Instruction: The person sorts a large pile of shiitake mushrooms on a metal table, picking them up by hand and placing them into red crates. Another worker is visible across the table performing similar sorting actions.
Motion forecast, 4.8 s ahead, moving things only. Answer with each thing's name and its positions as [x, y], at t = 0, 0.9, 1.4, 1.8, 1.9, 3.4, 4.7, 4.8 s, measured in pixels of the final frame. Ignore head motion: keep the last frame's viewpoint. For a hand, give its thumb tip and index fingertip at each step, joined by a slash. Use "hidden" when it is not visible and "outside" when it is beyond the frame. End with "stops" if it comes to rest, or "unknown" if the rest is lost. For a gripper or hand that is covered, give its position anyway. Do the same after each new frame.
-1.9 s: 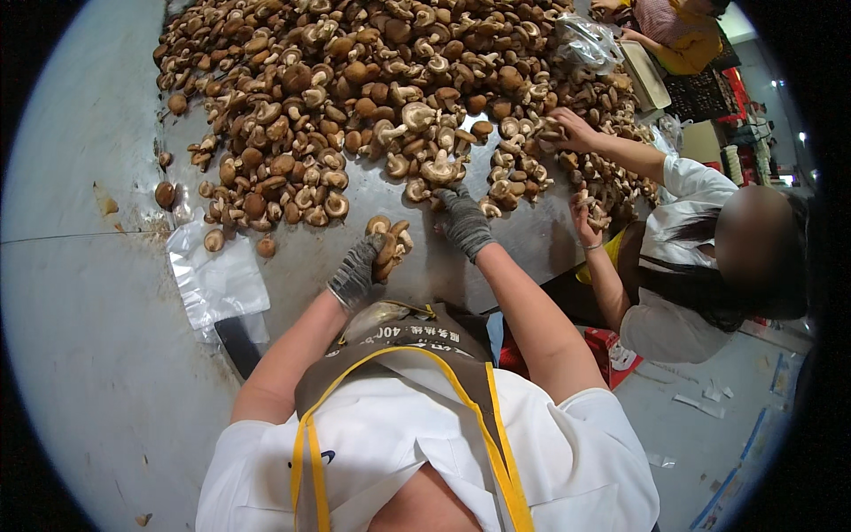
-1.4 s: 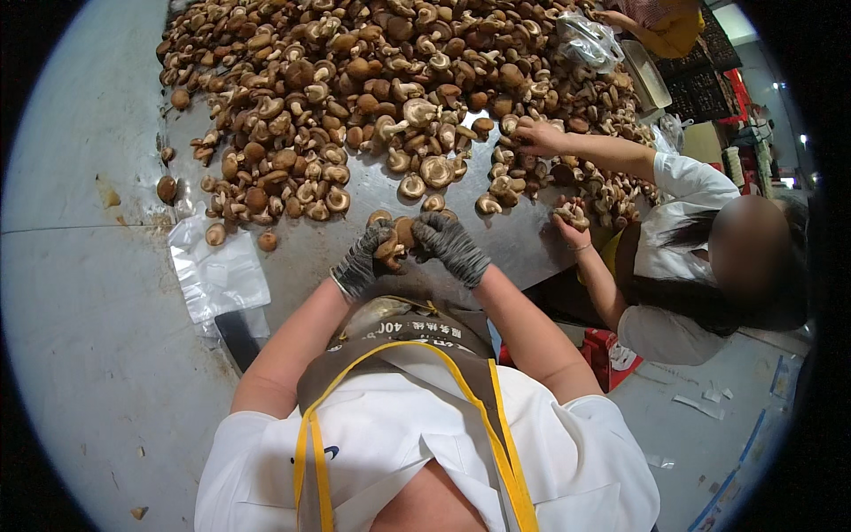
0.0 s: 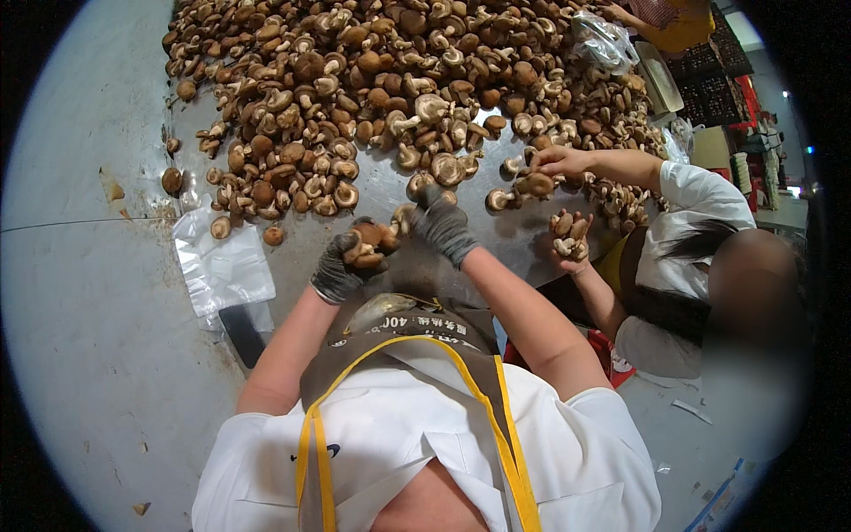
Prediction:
bunch of shiitake mushrooms: [371, 243] [349, 246] [345, 259] [391, 259] [406, 272] [511, 412] hidden hidden
brown shiitake mushroom: hidden [400, 191] [361, 201] [361, 201] [361, 201] [361, 201] hidden hidden
round brown shiitake mushroom: hidden hidden [426, 209] [421, 267] hidden hidden hidden hidden
left hand: [351, 230]/[375, 226] [326, 235]/[346, 228] [322, 248]/[342, 239] [377, 256]/[392, 248] [419, 286]/[415, 248] [484, 341]/[499, 328] [446, 177]/[454, 141] [448, 179]/[452, 148]
right hand: [407, 207]/[421, 199] [405, 203]/[407, 179] [440, 199]/[426, 193] [424, 242]/[407, 249] [428, 248]/[396, 263] [535, 406]/[518, 392] [497, 242]/[518, 217] [496, 242]/[516, 220]

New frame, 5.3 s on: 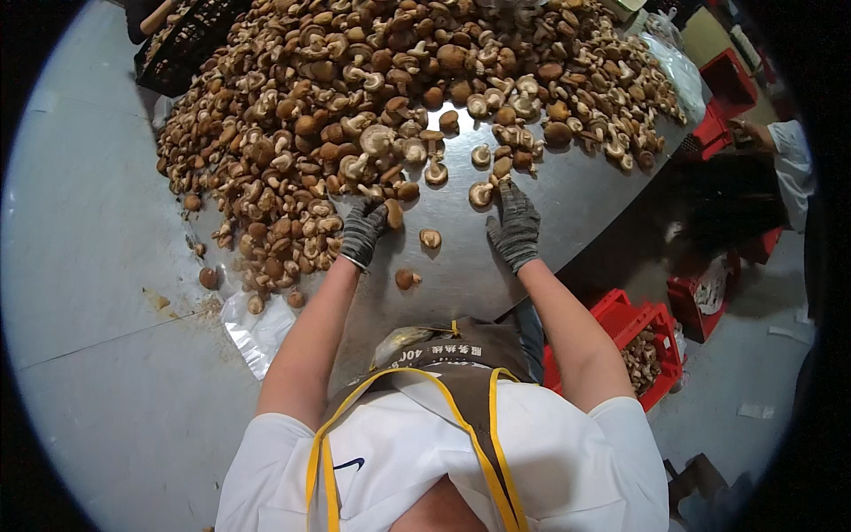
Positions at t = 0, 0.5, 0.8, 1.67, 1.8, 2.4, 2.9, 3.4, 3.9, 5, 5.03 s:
bunch of shiitake mushrooms: hidden hidden hidden [490, 260] [493, 257] [472, 250] [479, 249] [491, 254] [470, 239] [483, 223] [483, 222]
left hand: [384, 210]/[383, 202] [411, 201]/[409, 182] [432, 203]/[430, 192] [381, 196]/[365, 180] [403, 178]/[388, 161] [399, 152]/[389, 132] [394, 185]/[388, 154] [403, 160]/[393, 142] [469, 214]/[466, 198] [409, 84]/[399, 66] [409, 87]/[398, 68]
right hand: [496, 216]/[505, 185] [497, 215]/[506, 184] [469, 228]/[484, 197] [489, 238]/[479, 241] [490, 234]/[481, 237] [469, 230]/[462, 226] [480, 227]/[468, 226] [488, 238]/[481, 231] [477, 200]/[459, 202] [490, 196]/[470, 194] [491, 198]/[471, 196]

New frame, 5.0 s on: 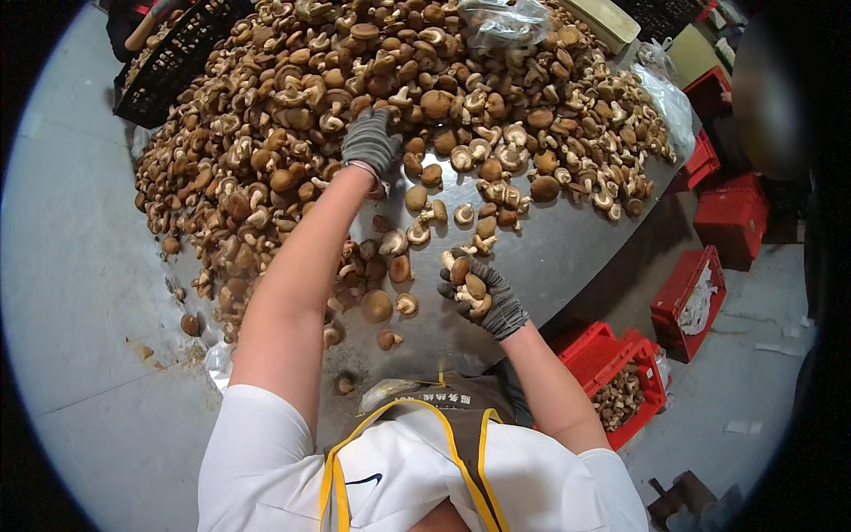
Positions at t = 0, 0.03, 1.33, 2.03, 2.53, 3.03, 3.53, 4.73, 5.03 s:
bunch of shiitake mushrooms: [467, 285] [466, 284] [449, 295] [449, 303] [451, 308] [479, 321] [478, 320] [467, 314] [467, 313]
left hand: [394, 132]/[383, 111] [393, 135]/[382, 113] [424, 231]/[419, 209] [325, 216]/[310, 199] [413, 182]/[400, 155] [341, 52]/[329, 39] [350, 125]/[335, 84] [436, 92]/[429, 72] [406, 131]/[397, 119]
right hand: [475, 258]/[454, 253] [476, 261]/[455, 256] [462, 267]/[442, 265] [456, 276]/[439, 278] [462, 281]/[441, 292] [486, 295]/[465, 304] [484, 301]/[465, 305] [475, 288]/[447, 304] [474, 288]/[447, 303]

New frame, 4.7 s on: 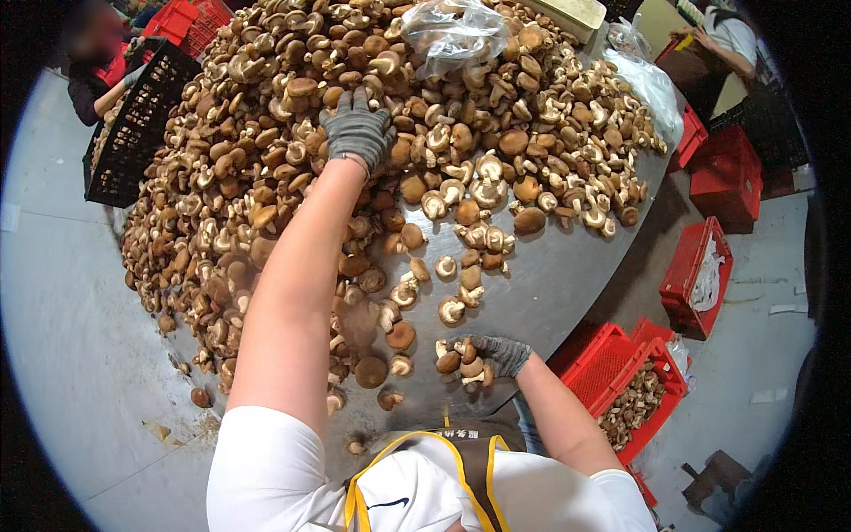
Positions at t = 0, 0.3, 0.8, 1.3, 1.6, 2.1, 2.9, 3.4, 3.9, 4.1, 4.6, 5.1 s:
bunch of shiitake mushrooms: [464, 363] [464, 363] [464, 360] [448, 361] [453, 357] [466, 350] [462, 406] [468, 414] [464, 411] [460, 411] [476, 415] [553, 399]
left hand: [392, 133]/[381, 111] [369, 183]/[357, 171] [342, 254]/[324, 239] [432, 328]/[416, 320] [430, 305]/[417, 291] [331, 237]/[321, 223] [431, 397]/[425, 381] [325, 254]/[325, 242] [306, 332]/[315, 325] [371, 336]/[370, 313] [351, 311]/[365, 303] [332, 346]/[355, 332]
right hand: [468, 337]/[443, 354] [467, 338]/[444, 353] [462, 340]/[446, 350] [449, 331]/[433, 341] [458, 331]/[437, 337] [482, 326]/[446, 325] [468, 380]/[445, 386] [487, 385]/[466, 392] [480, 381]/[452, 391] [473, 381]/[445, 390] [494, 386]/[473, 396] [584, 378]/[549, 374]

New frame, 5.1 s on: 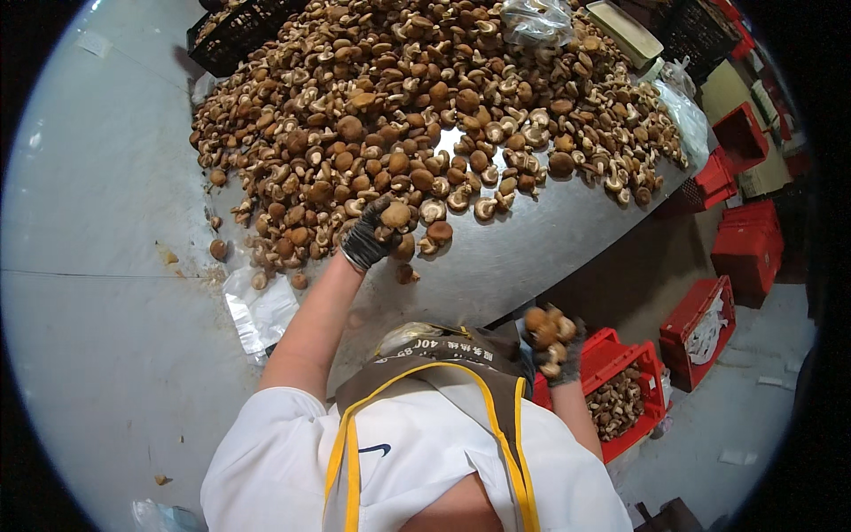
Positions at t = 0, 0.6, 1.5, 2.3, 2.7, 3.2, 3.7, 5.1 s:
bunch of shiitake mushrooms: hidden hidden [425, 270] [418, 253] [459, 297] [450, 303] [452, 303] [443, 285]
left hand: [382, 199]/[403, 197] [346, 205]/[347, 198] [414, 273]/[412, 258] [381, 243]/[375, 225] [373, 277]/[364, 257] [367, 269]/[360, 259] [384, 237]/[378, 215] [356, 161]/[351, 142]
right hand: [581, 321]/[550, 310] [596, 409]/[585, 408] [434, 252]/[412, 261] [426, 229]/[410, 235] [462, 270]/[447, 280] [443, 275]/[432, 289] [447, 273]/[434, 286] [441, 257]/[421, 257]

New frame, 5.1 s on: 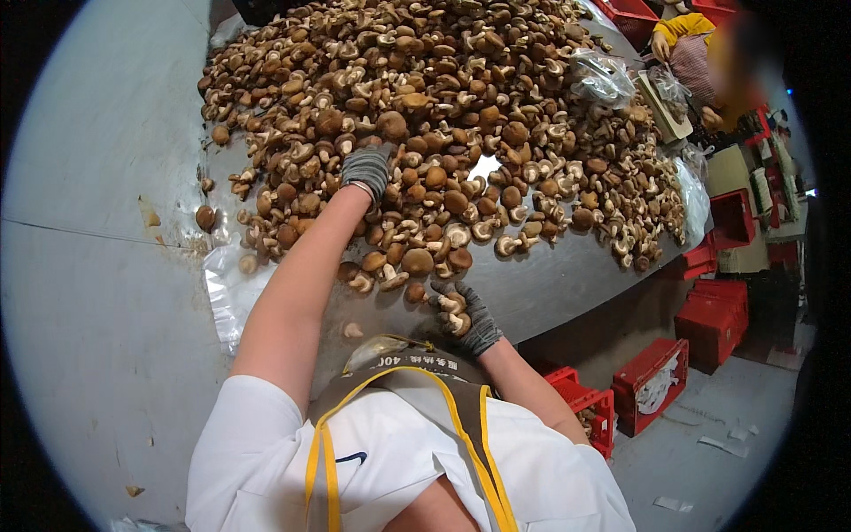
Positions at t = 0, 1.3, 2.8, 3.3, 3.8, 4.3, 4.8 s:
bunch of shiitake mushrooms: [451, 311] [465, 296] [467, 322] [501, 362] [489, 355] [487, 346] [584, 398]
left hand: [387, 161]/[387, 139] [410, 243]/[401, 210] [365, 215]/[367, 201] [369, 195]/[370, 192] [381, 249]/[382, 226] [371, 256]/[381, 241] [420, 264]/[422, 249]
right hand: [456, 283]/[434, 279] [467, 281]/[452, 273] [468, 313]/[450, 304] [512, 343]/[495, 341] [501, 338]/[483, 337] [496, 329]/[482, 328] [594, 390]/[584, 378]

